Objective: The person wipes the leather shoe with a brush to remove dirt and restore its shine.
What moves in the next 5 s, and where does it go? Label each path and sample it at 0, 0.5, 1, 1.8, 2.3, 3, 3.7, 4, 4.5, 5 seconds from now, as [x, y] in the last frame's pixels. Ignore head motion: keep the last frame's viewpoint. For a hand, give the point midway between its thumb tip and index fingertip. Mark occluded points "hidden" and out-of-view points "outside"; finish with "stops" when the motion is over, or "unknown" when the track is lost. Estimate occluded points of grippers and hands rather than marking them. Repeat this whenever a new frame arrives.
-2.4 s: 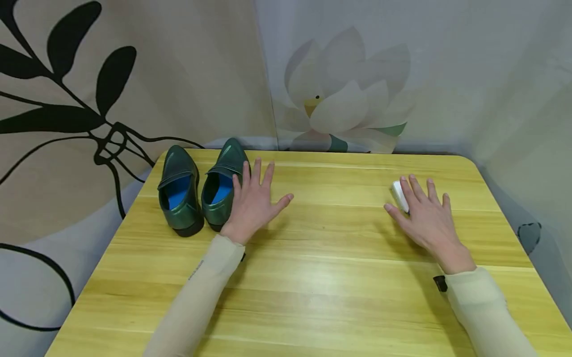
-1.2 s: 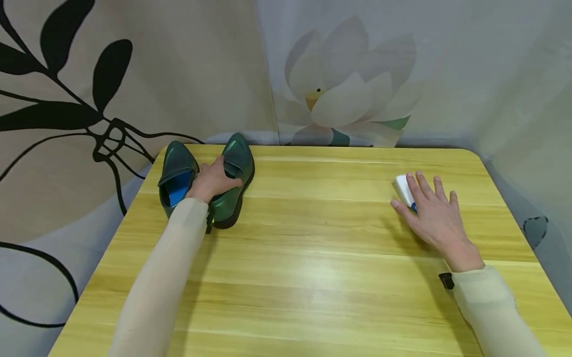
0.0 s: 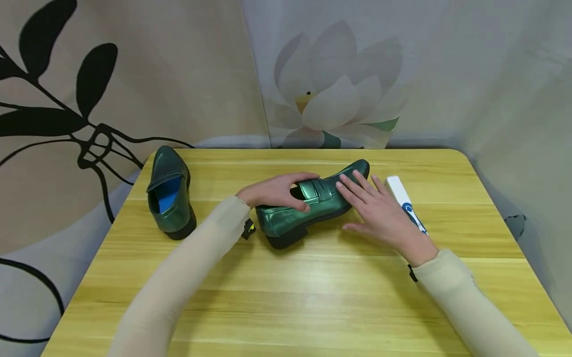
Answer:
white and blue shoe brush: [406, 203] [406, 203] [406, 203] [404, 205] [405, 201] [340, 210] [344, 205] [335, 207] [314, 211] [314, 201]
left hand: [310, 192] [312, 194] [288, 189] [285, 190] [286, 192] [288, 192] [290, 193] [285, 192] stops
right hand: [336, 206] [338, 207] [339, 202] [401, 187] [403, 200] [342, 211] [344, 207] [336, 210] [318, 215] [318, 210]

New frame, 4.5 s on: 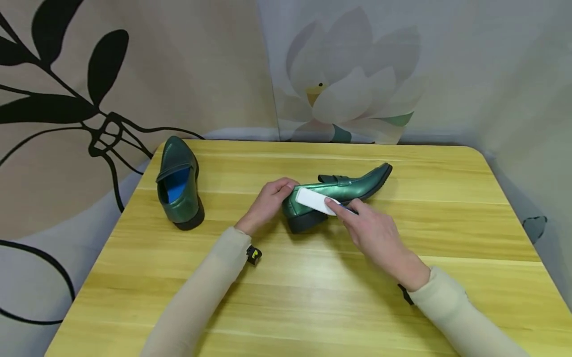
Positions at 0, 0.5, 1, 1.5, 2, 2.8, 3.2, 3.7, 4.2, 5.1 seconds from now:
white and blue shoe brush: [328, 206] [327, 196] [349, 204] [373, 199] [402, 184] [401, 185] [410, 183] [369, 192] [377, 193] [401, 189]
left hand: [291, 186] [292, 185] [295, 186] [300, 189] [300, 189] [300, 189] [304, 189] [312, 197] [310, 194] [308, 192]
right hand: [328, 211] [328, 206] [343, 205] [370, 198] [395, 183] [399, 184] [404, 182] [366, 191] [376, 193] [396, 187]

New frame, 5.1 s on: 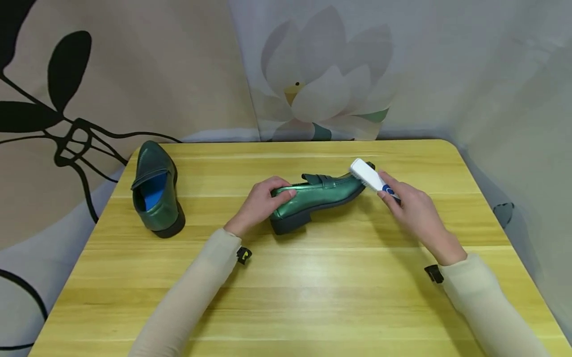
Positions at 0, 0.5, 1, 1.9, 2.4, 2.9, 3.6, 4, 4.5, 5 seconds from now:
white and blue shoe brush: [379, 184] [392, 176] [388, 181] [373, 201] [331, 215] [333, 216] [338, 213] [306, 222] [306, 211] [323, 201]
left hand: [289, 192] [288, 190] [288, 190] [286, 190] [285, 188] [287, 191] [286, 193] [279, 188] stops
right hand: [375, 183] [390, 178] [385, 184] [370, 204] [328, 215] [327, 216] [332, 214] [304, 219] [304, 210] [317, 202]

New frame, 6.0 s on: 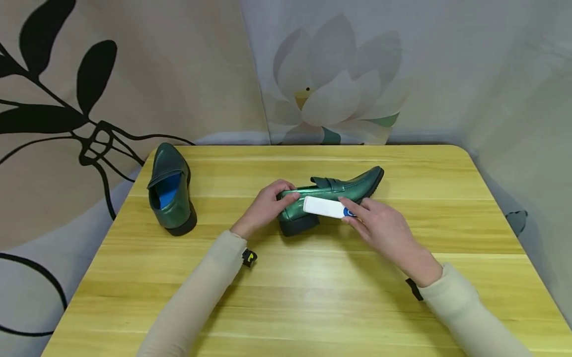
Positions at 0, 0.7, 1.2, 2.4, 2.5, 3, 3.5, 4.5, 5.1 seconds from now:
white and blue shoe brush: [339, 210] [358, 207] [374, 206] [398, 195] [397, 195] [396, 189] [403, 186] [403, 187] [369, 205]
left hand: [289, 198] [292, 195] [292, 191] [295, 188] [297, 190] [304, 199] [300, 200] [300, 198] [296, 187]
right hand: [337, 209] [355, 207] [373, 209] [397, 199] [395, 199] [394, 192] [401, 187] [400, 189] [367, 206]

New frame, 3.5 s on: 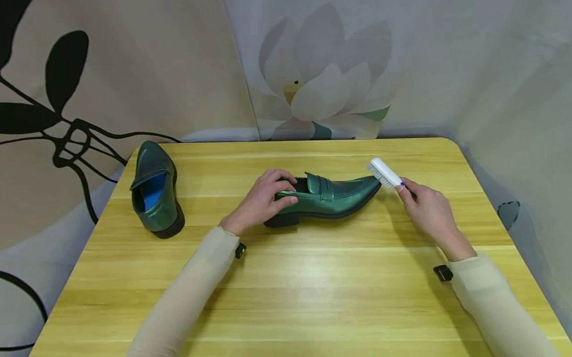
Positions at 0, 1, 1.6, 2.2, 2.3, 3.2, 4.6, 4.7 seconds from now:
green leather loafer: [322, 198] [321, 197] [315, 191] stops
white and blue shoe brush: [395, 181] [395, 182] [361, 202] [392, 185] [387, 191] [391, 193] [389, 189] [387, 188]
left hand: [291, 199] [291, 196] [287, 185] stops
right hand: [393, 182] [393, 185] [360, 203] [389, 188] [385, 194] [390, 195] [388, 192] [386, 192]

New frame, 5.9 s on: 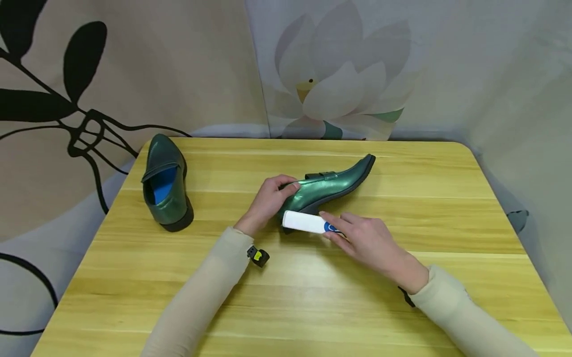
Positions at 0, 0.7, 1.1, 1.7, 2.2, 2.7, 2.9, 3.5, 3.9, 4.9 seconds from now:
white and blue shoe brush: [319, 225] [322, 214] [352, 198] [375, 189] [387, 185] [391, 187] [390, 188] [385, 188] [384, 189] [382, 192]
left hand: [294, 184] [296, 186] [297, 186] [297, 187] [302, 179] [302, 184] [303, 190] [302, 202] [303, 201] [308, 186]
right hand: [320, 226] [323, 214] [348, 200] [373, 193] [386, 189] [391, 190] [391, 191] [384, 192] [384, 193] [381, 196]

